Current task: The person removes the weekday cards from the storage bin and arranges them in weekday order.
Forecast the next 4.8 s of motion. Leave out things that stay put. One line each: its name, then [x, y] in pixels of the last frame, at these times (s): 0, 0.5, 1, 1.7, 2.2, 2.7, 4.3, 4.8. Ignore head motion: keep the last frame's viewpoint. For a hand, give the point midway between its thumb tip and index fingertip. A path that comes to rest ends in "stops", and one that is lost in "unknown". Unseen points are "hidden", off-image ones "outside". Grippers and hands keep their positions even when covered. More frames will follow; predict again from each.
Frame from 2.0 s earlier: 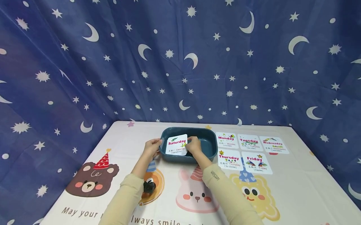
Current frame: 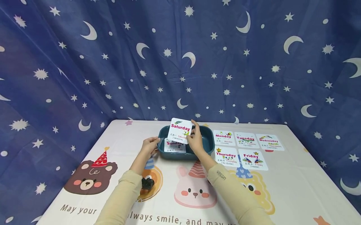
white Saturday card: [180, 131] [184, 133] [197, 137] [223, 151] [245, 157] [261, 162] [278, 160] [278, 161]
right hand: [189, 127] [194, 127] [208, 132] [233, 142] [250, 149] [265, 155] [280, 157] unknown

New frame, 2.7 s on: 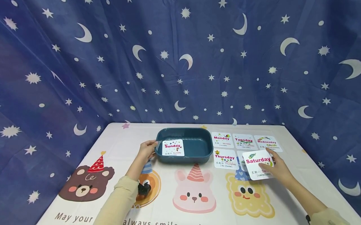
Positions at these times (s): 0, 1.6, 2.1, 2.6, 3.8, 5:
white Saturday card: [259, 164] [276, 162] stops
right hand: [263, 156] [278, 158] unknown

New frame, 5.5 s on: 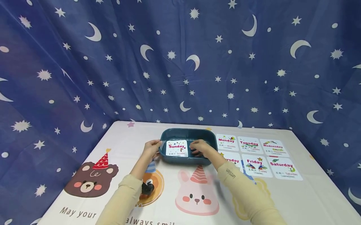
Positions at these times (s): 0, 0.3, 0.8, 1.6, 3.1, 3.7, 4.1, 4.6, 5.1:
white Sunday card: [177, 148] [177, 148] [175, 148] [175, 144] [176, 139] [185, 144] [197, 154] [217, 170] [230, 181]
right hand: [190, 145] [187, 145] [186, 144] [185, 139] [185, 134] [194, 137] [206, 145] [224, 159] [236, 172]

